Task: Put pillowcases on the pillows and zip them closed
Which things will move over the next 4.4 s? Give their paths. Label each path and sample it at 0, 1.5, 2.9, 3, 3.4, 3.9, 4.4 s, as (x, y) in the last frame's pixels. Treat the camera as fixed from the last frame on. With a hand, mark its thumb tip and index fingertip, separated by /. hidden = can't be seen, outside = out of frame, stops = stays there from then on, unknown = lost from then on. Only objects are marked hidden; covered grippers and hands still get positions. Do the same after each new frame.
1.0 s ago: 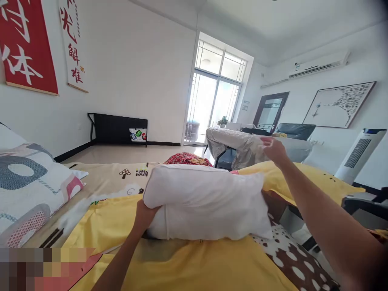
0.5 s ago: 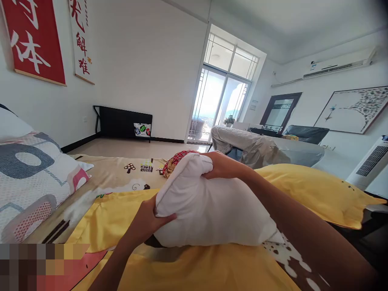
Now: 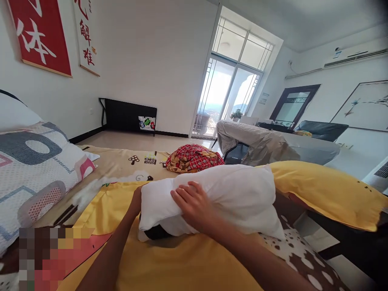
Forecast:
white pillow insert: (211, 200) (214, 186) (203, 196) (203, 195) (204, 196) (210, 200) (219, 201)
left hand: (154, 193)/(153, 196) (151, 185)/(152, 182) (166, 199)/(161, 196) (165, 201)/(161, 197) (164, 206)/(155, 203) (168, 202)/(163, 193) (146, 201)/(152, 206)
right hand: (179, 201)/(171, 196) (191, 183)/(185, 176) (180, 202)/(182, 201) (179, 196)/(184, 203) (177, 216)/(176, 178) (183, 204)/(185, 193) (198, 194)/(202, 191)

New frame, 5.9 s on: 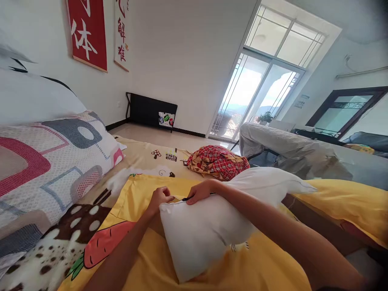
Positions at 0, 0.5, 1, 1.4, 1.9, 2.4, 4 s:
white pillow insert: (229, 210) (230, 206) (248, 217) (255, 221) (287, 245) (280, 244) hidden
yellow carrot-print pillowcase: (159, 252) (159, 254) (173, 258) (176, 266) (183, 281) (182, 281) (172, 257)
left hand: (173, 197)/(169, 198) (170, 190)/(168, 198) (171, 245)/(167, 250) (167, 282)/(166, 284) (171, 261)/(174, 265) (177, 254)/(177, 257) (180, 234)/(183, 226)
right hand: (186, 206)/(188, 208) (188, 190)/(190, 194) (192, 195)/(189, 192) (195, 191)/(192, 186) (197, 248)/(186, 230) (201, 264)/(188, 236) unknown

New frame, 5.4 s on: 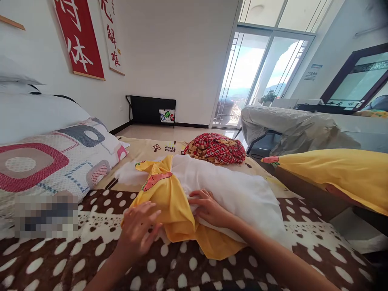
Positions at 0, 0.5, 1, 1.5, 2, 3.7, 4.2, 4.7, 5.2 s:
white pillow insert: (221, 198) (228, 190) stops
yellow carrot-print pillowcase: (170, 209) (166, 208) (186, 192) (177, 191) (181, 185) (183, 185) (175, 190) (168, 191) (175, 188)
left hand: (157, 218)/(160, 210) (143, 191)/(143, 188) (155, 154)/(153, 149) (159, 164)/(160, 157) (172, 168)/(169, 167) (171, 185)/(171, 190) unknown
right hand: (197, 210)/(186, 204) (178, 204)/(174, 196) (204, 187)/(203, 184) (168, 165)/(165, 160) (183, 168)/(182, 170) (195, 162)/(193, 165) (178, 182)/(181, 182) (180, 190)/(180, 193) (177, 182)/(174, 181)

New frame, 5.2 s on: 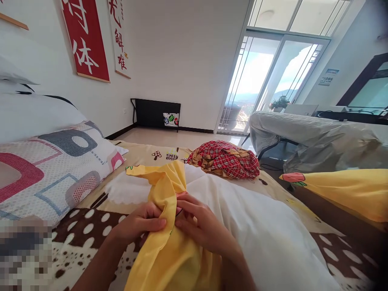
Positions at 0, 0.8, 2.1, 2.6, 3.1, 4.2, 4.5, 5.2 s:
yellow carrot-print pillowcase: (171, 230) (176, 228) (185, 228) (168, 227) (172, 228) (180, 229) stops
left hand: (167, 222)/(155, 238) (172, 202)/(166, 214) unknown
right hand: (175, 221)/(170, 220) (180, 207)/(178, 213) (190, 188)/(187, 186) (169, 236)/(173, 228) (182, 207)/(179, 206) (185, 194)/(184, 199) (180, 197)/(181, 203) (182, 208)/(186, 215)

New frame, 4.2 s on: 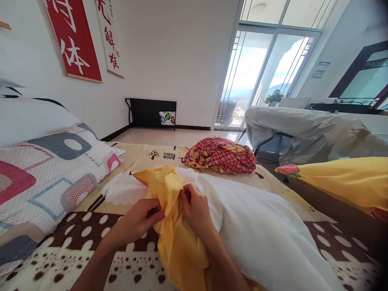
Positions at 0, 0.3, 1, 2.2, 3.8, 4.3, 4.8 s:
yellow carrot-print pillowcase: (177, 226) (175, 225) (175, 228) (168, 233) (166, 239) (169, 228) (170, 242)
left hand: (164, 212)/(159, 219) (153, 189)/(160, 190) (157, 188)/(157, 195) (144, 194)/(143, 202) (158, 198)/(154, 195) (150, 199)/(154, 198) (158, 200)/(158, 198)
right hand: (182, 191)/(181, 196) (176, 195)/(177, 201) (179, 205)/(183, 212) (165, 190)/(174, 192) (158, 219)/(166, 210) (180, 252)/(182, 263) (164, 209)/(161, 210)

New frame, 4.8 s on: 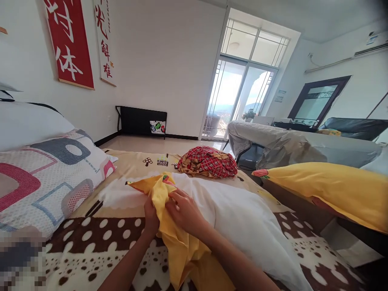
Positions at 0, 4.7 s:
yellow carrot-print pillowcase: (176, 230) (145, 232)
left hand: (164, 197)/(162, 197) (79, 199)/(86, 196)
right hand: (171, 203)/(168, 204) (163, 210)/(165, 211)

